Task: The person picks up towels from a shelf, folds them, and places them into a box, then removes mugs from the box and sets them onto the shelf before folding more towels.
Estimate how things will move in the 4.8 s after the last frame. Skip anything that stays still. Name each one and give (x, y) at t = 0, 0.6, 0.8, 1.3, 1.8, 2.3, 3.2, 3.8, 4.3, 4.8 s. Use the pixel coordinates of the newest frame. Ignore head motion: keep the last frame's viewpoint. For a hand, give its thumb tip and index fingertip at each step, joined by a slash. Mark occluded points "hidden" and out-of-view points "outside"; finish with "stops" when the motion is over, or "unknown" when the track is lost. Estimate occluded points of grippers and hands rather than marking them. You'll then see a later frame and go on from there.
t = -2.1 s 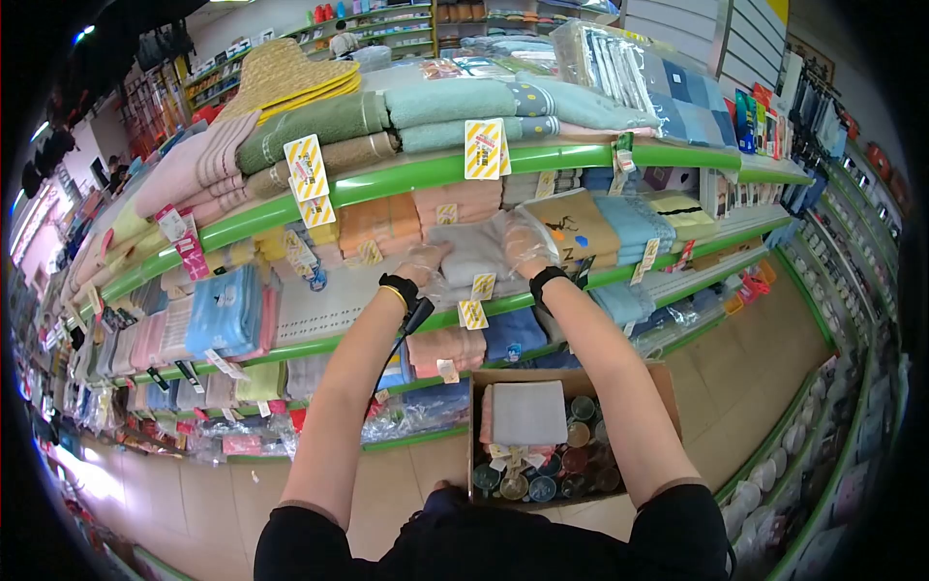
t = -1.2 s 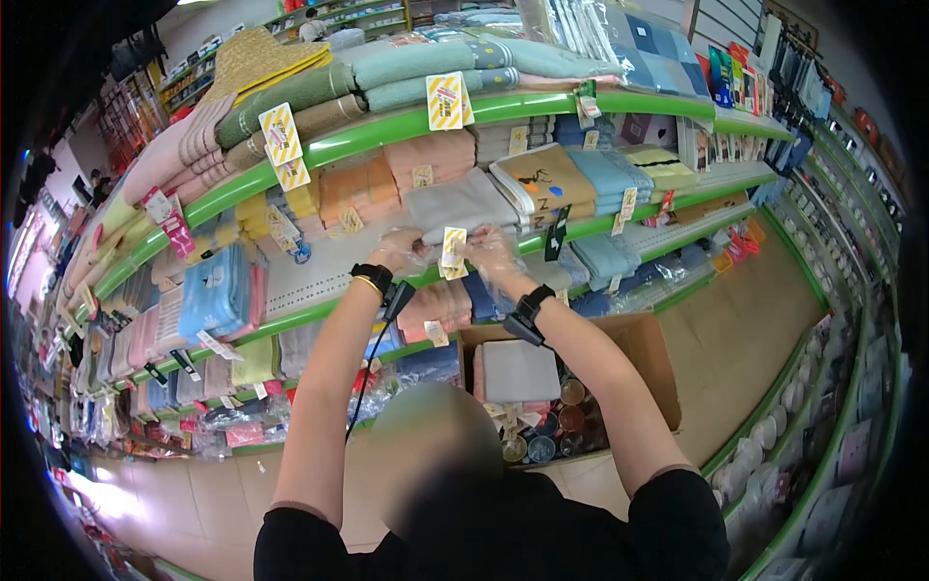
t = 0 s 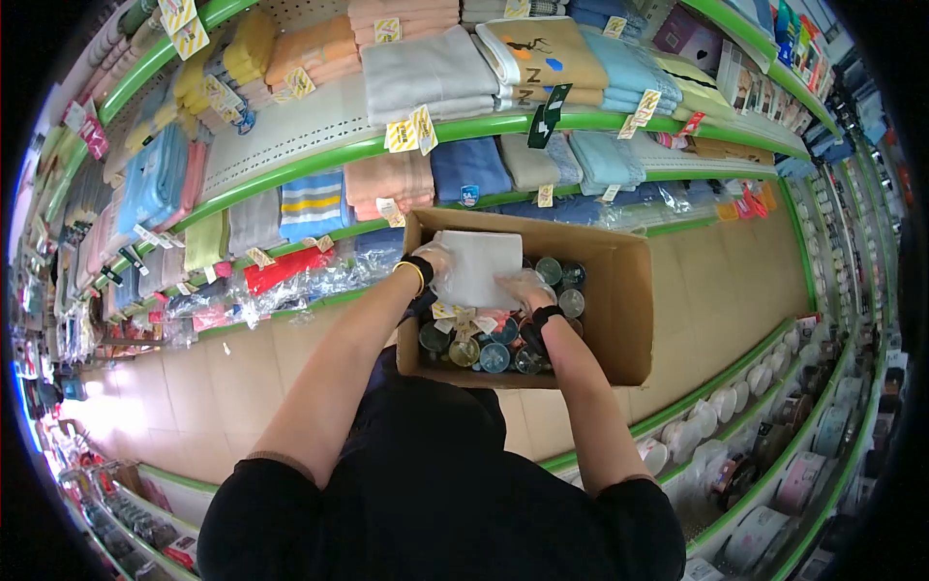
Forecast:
light grey folded towel: (480, 269) (480, 270) (483, 266) (493, 261) (512, 247) (436, 58) stops
light grey folded towel: hidden hidden hidden (458, 284) (458, 284) (458, 284) (458, 284) (484, 271) (477, 271) (508, 260)
left hand: (438, 272)/(439, 268) (453, 294)/(455, 282) (448, 284)/(451, 274) (482, 240)/(480, 243) (450, 272)/(464, 251) (372, 61)/(387, 60) (386, 86)/(387, 80) (481, 263)/(473, 260) (456, 275)/(449, 269) (478, 269)/(482, 256)
right hand: (497, 281)/(505, 280) (502, 279)/(512, 285) (507, 274)/(507, 282) (525, 266)/(510, 287) (557, 245)/(543, 232) (464, 37)/(464, 43) (495, 29)/(499, 23) (504, 277)/(514, 289) (496, 285)/(506, 289) (532, 268)/(536, 268)

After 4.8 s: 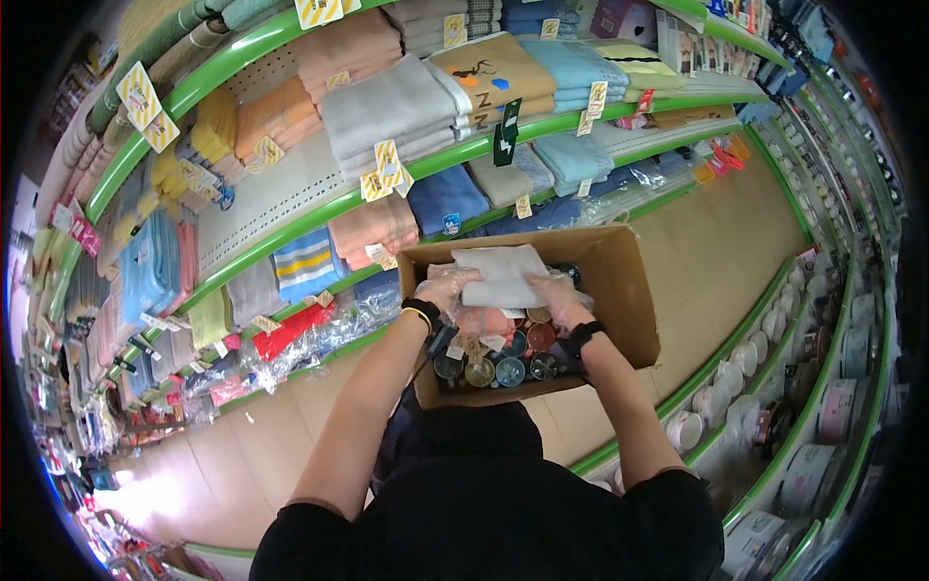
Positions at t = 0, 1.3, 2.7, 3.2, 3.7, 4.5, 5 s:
light grey folded towel: (501, 276) (375, 87) (383, 96) stops
peach towel with white lettering: (485, 318) (485, 318) (485, 318) (467, 299) (472, 301) (518, 272) (475, 310)
left hand: (474, 292)/(475, 278) (345, 89)/(354, 86) (392, 213)/(382, 199) (458, 304)/(452, 305) (451, 309)/(440, 306) (489, 288)/(496, 264) (432, 333)/(422, 280)
right hand: (525, 278)/(529, 277) (417, 63)/(439, 59) (486, 198)/(493, 200) (484, 292)/(500, 293) (492, 297)/(496, 293) (565, 281)/(534, 268) (530, 324)/(515, 255)

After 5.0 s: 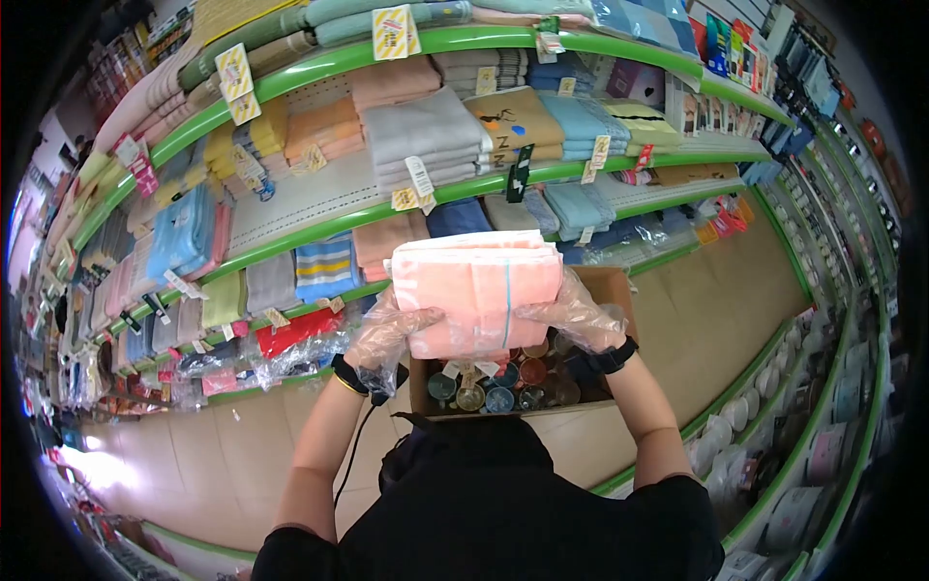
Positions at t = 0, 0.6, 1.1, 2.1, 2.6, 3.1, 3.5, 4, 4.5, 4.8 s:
peach towel with white lettering: (476, 296) (426, 189) (401, 123) (342, 190) (340, 190) (326, 185) stops
left hand: (439, 312)/(436, 272) (374, 176)/(368, 162) (349, 113)/(359, 111) (316, 186)/(304, 181) (303, 199)/(300, 201) (295, 205)/(293, 205) (392, 292)/(397, 278) (415, 353)/(411, 338) (352, 388)/(343, 378) (381, 389)/(371, 378)
right hand: (520, 309)/(513, 257) (468, 152)/(453, 155) (426, 94)/(419, 100) (355, 177)/(358, 169) (345, 184)/(353, 184) (317, 200)/(325, 187) (500, 326)/(508, 320) (479, 339)/(495, 342) (480, 335)/(495, 332) (486, 335)/(503, 332)

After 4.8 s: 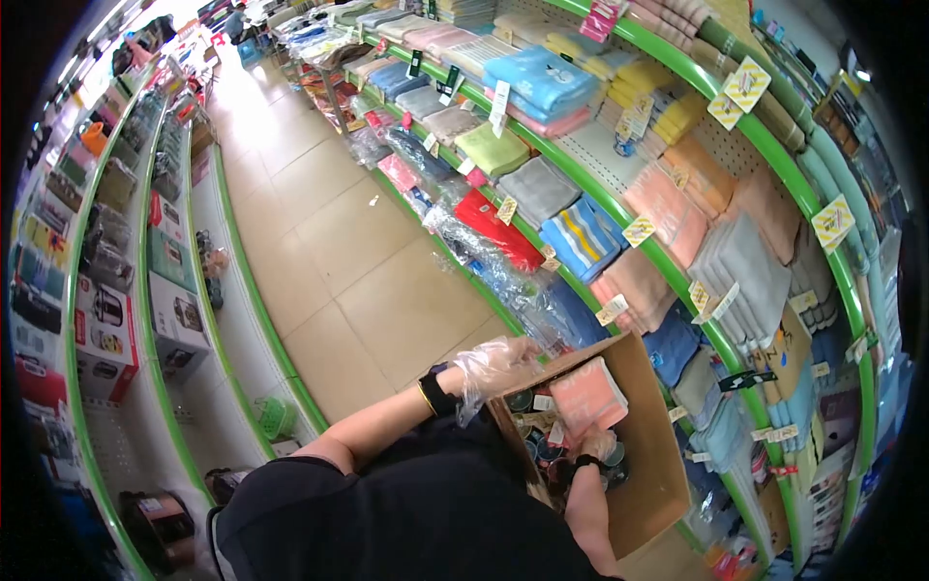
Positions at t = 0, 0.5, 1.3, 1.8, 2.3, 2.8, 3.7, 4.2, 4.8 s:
peach towel with white lettering: (588, 399) (587, 398) (590, 395) (634, 422) (609, 422) (592, 437) (626, 311) (632, 241) (670, 210)
left hand: (536, 368)/(537, 351) (532, 398)/(535, 380) (531, 403)/(536, 386) (575, 369)/(580, 389) (593, 395)/(612, 394) (564, 405)/(589, 382) (587, 290)/(600, 269) (607, 206)/(611, 209) (661, 176)/(661, 184)
right hand: (591, 420)/(598, 433) (561, 413)/(601, 398) (572, 413)/(589, 394) (647, 451)/(649, 433) (583, 477)/(597, 442) (614, 465)/(635, 418) (642, 340)/(656, 318) (679, 258)/(670, 242) (694, 227)/(710, 229)

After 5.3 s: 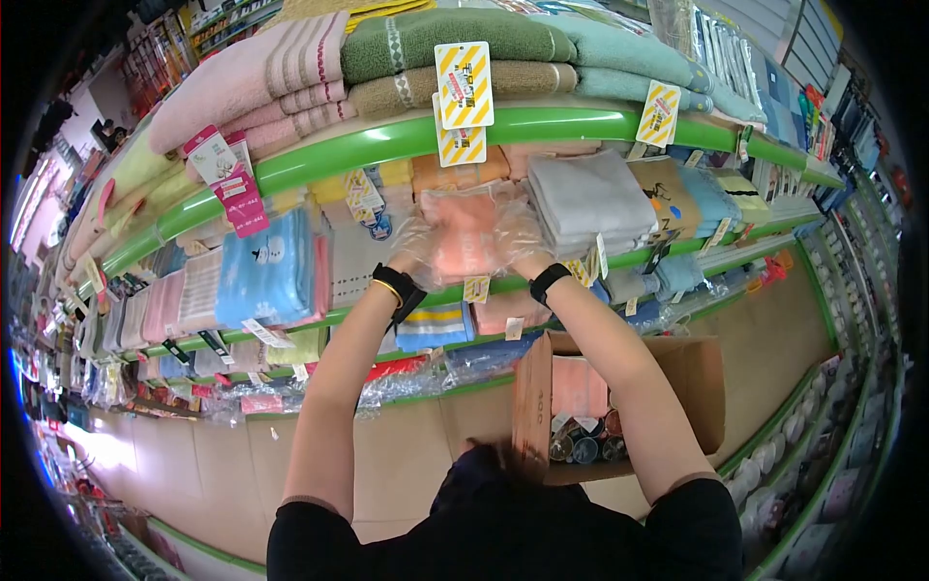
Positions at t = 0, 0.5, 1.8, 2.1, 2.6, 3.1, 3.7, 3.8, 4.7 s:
peach towel with white lettering: (579, 388) (579, 388) (560, 386) (570, 385) (571, 378) (599, 408) (556, 422) (557, 426) (481, 219)
left hand: (448, 223)/(433, 218) (445, 251)/(437, 240) (555, 418)/(546, 409) (565, 417)/(557, 406) (538, 435)/(529, 424) (561, 394)/(597, 410) (522, 430)/(537, 398) (514, 436)/(530, 403) (432, 247)/(436, 223)
right hand: (493, 230)/(500, 196) (497, 254)/(497, 237) (590, 400)/(594, 393) (590, 395)/(600, 375) (583, 399)/(568, 387) (644, 426)/(627, 412) (613, 404)/(613, 349) (618, 425)/(582, 385) (505, 191)/(510, 183)

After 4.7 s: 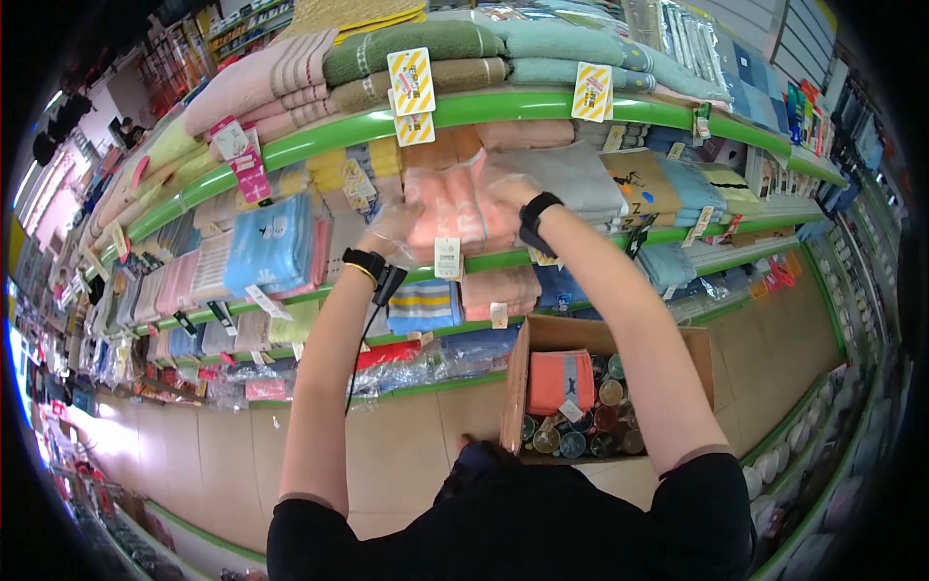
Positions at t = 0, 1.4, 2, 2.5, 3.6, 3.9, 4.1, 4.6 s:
coral towel with grey stripe: (560, 382) (560, 382) (587, 360) (593, 361) (631, 382) (559, 389) (527, 403) (421, 381)
left hand: (415, 229)/(419, 208) (520, 381)/(513, 355) (486, 415)/(473, 402) (495, 412)/(485, 400) (558, 375)/(578, 376) (498, 394)/(506, 386) (470, 411)/(477, 388) (384, 364)/(379, 347)
right hand: (477, 178)/(484, 172) (588, 384)/(597, 383) (574, 385)/(578, 385) (555, 394)/(566, 366) (596, 420)/(587, 377) (531, 451)/(528, 392) (552, 390)/(566, 329) (466, 369)/(452, 338)

